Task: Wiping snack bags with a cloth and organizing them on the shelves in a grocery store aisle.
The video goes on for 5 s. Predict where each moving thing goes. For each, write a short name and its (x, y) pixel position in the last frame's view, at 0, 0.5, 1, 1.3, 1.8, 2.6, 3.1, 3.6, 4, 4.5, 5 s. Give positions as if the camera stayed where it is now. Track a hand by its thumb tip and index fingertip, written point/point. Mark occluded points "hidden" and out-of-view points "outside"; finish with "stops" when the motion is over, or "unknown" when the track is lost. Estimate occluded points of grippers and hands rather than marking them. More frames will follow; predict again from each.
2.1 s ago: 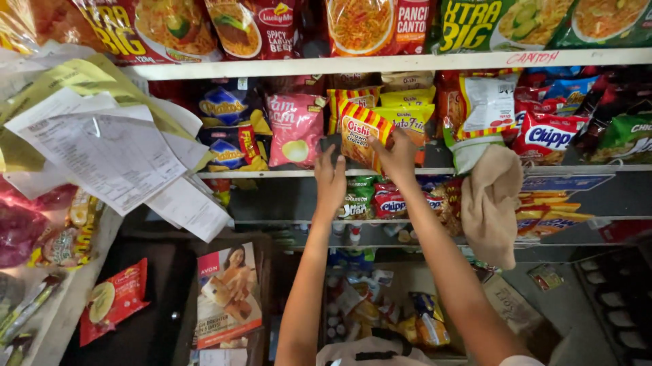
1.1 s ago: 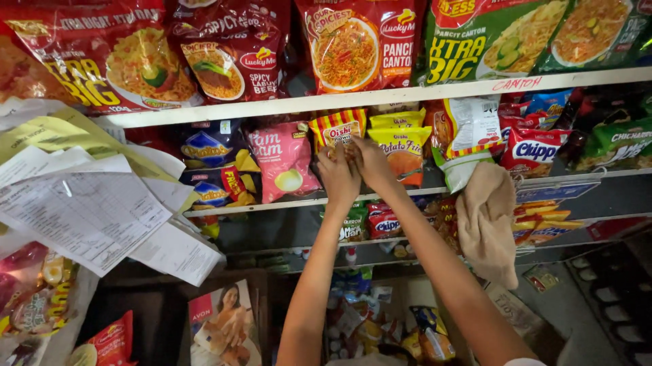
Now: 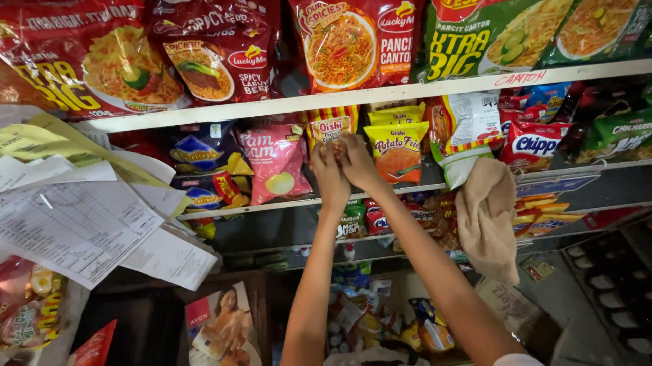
yellow and red striped Oishi prawn crackers bag: (472, 120) (472, 120) (504, 111) (486, 208) (420, 239) (412, 258) (402, 261) (396, 255) (397, 256) (399, 252) (394, 245)
beige cloth: (488, 218) (488, 218) (488, 218) (488, 218) (496, 216) (464, 227) (446, 240) (464, 235) (416, 219) (420, 219) (435, 233)
left hand: (341, 159)/(330, 140) (427, 162)/(426, 140) (462, 160)/(462, 131) (482, 226)/(465, 160) (406, 225)/(403, 220) (392, 243)/(389, 234) (391, 249)/(386, 236) (376, 244)/(377, 235) (375, 250)/(395, 241) (374, 246)/(375, 222) (357, 236)/(383, 220)
right hand: (341, 148)/(340, 136) (466, 150)/(461, 137) (514, 125)/(524, 125) (512, 193)/(508, 196) (503, 217)/(505, 204) (461, 222)/(457, 211) (431, 236)/(433, 225) (475, 235)/(470, 222) (430, 218)/(432, 201) (424, 224)/(422, 213) (438, 263)/(448, 236)

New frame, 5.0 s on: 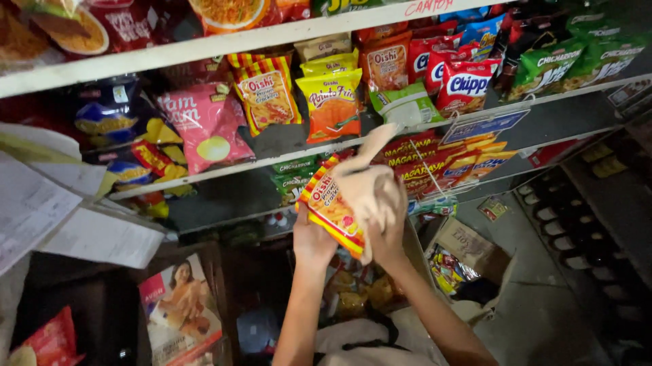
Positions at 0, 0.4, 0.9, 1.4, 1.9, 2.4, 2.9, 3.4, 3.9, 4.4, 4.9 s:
yellow and red striped Oishi prawn crackers bag: (333, 203) (329, 210) (339, 223) (323, 201) (342, 218) (303, 202) (313, 214) (324, 225) (307, 187) (336, 192) (321, 206)
beige cloth: (368, 186) (409, 182) (355, 181) (337, 210) (379, 194) (340, 217) (334, 212) (342, 196) (341, 199) (347, 203) (365, 197)
left hand: (300, 199)/(325, 181) (285, 208)/(307, 189) (307, 219)/(331, 204) (303, 226)/(311, 192) (320, 209)/(313, 190) (301, 201)/(298, 191) (339, 231)/(326, 210) (312, 226)/(306, 209) (312, 214)/(311, 198) (320, 218)/(322, 203) (303, 210)/(305, 194)
right hand: (374, 215)/(383, 188) (419, 182)/(423, 160) (354, 178)/(359, 159) (321, 232)/(342, 184) (364, 194)/(370, 176) (332, 233)/(342, 194) (328, 246)/(309, 222) (353, 204)/(351, 177) (317, 239)/(316, 212) (331, 240)/(327, 219) (371, 193)/(376, 173)

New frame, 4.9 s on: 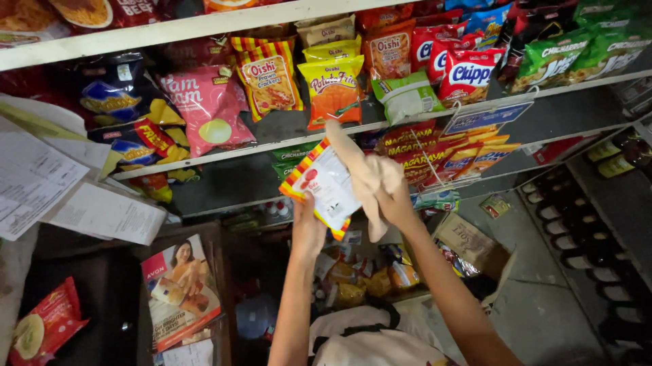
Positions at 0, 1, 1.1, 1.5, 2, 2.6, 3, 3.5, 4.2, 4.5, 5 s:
yellow and red striped Oishi prawn crackers bag: (325, 188) (328, 200) (328, 196) (327, 167) (342, 198) (361, 191) (374, 166) (326, 155) (268, 103) (271, 97) (273, 98)
beige cloth: (369, 178) (398, 176) (393, 174) (353, 191) (389, 168) (394, 165) (430, 136) (422, 149) stops
left hand: (308, 191)/(310, 177) (304, 203)/(308, 187) (306, 200)/(307, 184) (310, 215)/(324, 183) (317, 199)/(325, 188) (354, 184)/(366, 177) (347, 166)/(362, 160) (331, 170)/(322, 163) (261, 128)/(243, 107) (269, 127)/(256, 98) (364, 137)/(363, 124)
right hand: (375, 177)/(380, 157) (411, 150)/(402, 147) (416, 161)/(405, 157) (337, 201)/(343, 188) (383, 158)/(380, 155) (396, 178)/(395, 158) (433, 137)/(436, 122) (345, 162)/(347, 143) (284, 111)/(289, 94) (287, 121)/(282, 100) (385, 112)/(392, 101)

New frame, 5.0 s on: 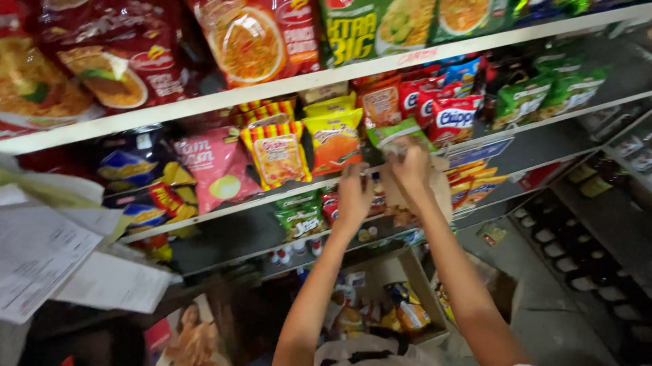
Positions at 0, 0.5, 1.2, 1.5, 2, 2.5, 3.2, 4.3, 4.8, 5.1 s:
beige cloth: (428, 191) (428, 191) (428, 191) (428, 191) (416, 180) (350, 231) (339, 213) (364, 221) (384, 242) (405, 232)
light green Magic snack bag: (399, 136) (401, 124) (402, 174) (394, 212) (345, 229) (324, 226) (292, 223) (321, 233) (326, 230) (318, 228)
left hand: (368, 177)/(365, 165) (397, 182)/(390, 156) (386, 186)/(375, 168) (385, 239)/(376, 207) (347, 232)/(339, 223) (379, 255)/(351, 232) (312, 229)/(316, 213) (315, 235)/(323, 223) (301, 230)/(323, 215) (293, 236)/(304, 219)
right hand: (385, 152)/(390, 142) (398, 144)/(398, 139) (438, 147)/(442, 146) (415, 184)/(415, 181) (422, 186)/(418, 167) (352, 237)/(342, 211) (318, 245)/(330, 202) (351, 209)/(351, 207) (375, 246)/(376, 218) (400, 234)/(400, 208)

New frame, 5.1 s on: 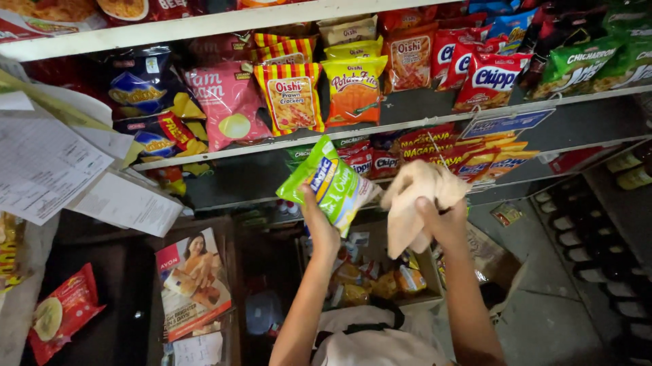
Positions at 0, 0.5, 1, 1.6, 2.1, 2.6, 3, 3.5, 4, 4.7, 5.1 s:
beige cloth: (418, 201) (382, 199) (407, 182) (388, 162) (376, 192) (466, 156) (432, 153) (437, 162) stops
light green Magic snack bag: (328, 185) (350, 183) (339, 193) (358, 202) (335, 167) (353, 183) (372, 176) (455, 119) (416, 76) (416, 74) (407, 88)
left hand: (301, 188)/(315, 173) (324, 207)/(326, 179) (326, 189)/(328, 182) (356, 196)/(353, 182) (331, 184)/(350, 181) (330, 180)/(341, 172) (358, 170)/(356, 161) (431, 159)/(441, 127) (433, 112)/(423, 92) (441, 111)/(432, 89) (479, 99)/(454, 73)
right hand: (411, 203)/(417, 176) (357, 199)/(373, 165) (392, 178)/(405, 158) (371, 158)/(376, 147) (349, 213)/(363, 180) (453, 147)/(474, 136) (442, 153)/(456, 139) (441, 149)/(456, 123) (424, 79)/(434, 61) (499, 83)/(524, 70) (484, 96)/(497, 67)

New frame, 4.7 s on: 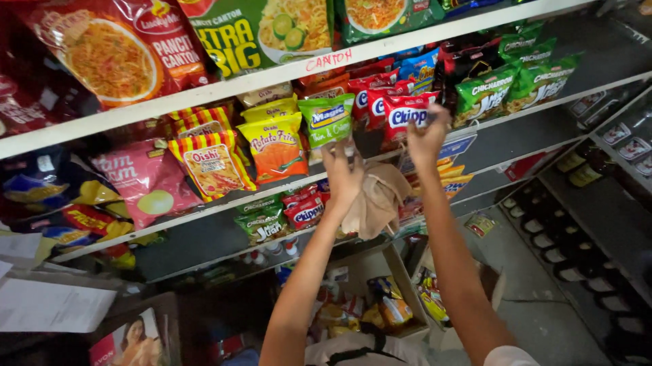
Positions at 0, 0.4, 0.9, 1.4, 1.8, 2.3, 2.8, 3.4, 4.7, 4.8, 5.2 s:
beige cloth: (376, 200) (376, 200) (376, 200) (376, 200) (376, 200) (376, 200) (376, 200) (376, 200) (360, 232) (373, 236) (346, 266)
red Chippy snack bag: (410, 118) (404, 117) (388, 124) (369, 133) stops
red Chippy snack bag: (306, 211) (306, 211) (306, 211) (306, 211) (306, 211) (306, 211) (301, 205) (299, 211) (335, 266) (331, 275) (328, 283)
left hand: (357, 155)/(344, 137) (397, 135)/(369, 115) (387, 153)/(367, 132) (302, 286)/(295, 281) (294, 327)/(294, 325) (308, 287)/(308, 283) (291, 223)/(285, 215) (296, 237)/(275, 225) (307, 285)/(322, 270) (300, 290)/(313, 275) (298, 297)/(306, 281)
right hand: (409, 119)/(428, 105) (403, 131)/(409, 102) (382, 131)/(394, 105) (439, 206)/(444, 196) (381, 297)/(381, 293) (339, 289)/(338, 287) (283, 216)/(280, 193) (295, 220)/(291, 216) (362, 226)/(351, 230) (375, 236)/(367, 233) (350, 285)/(335, 263)

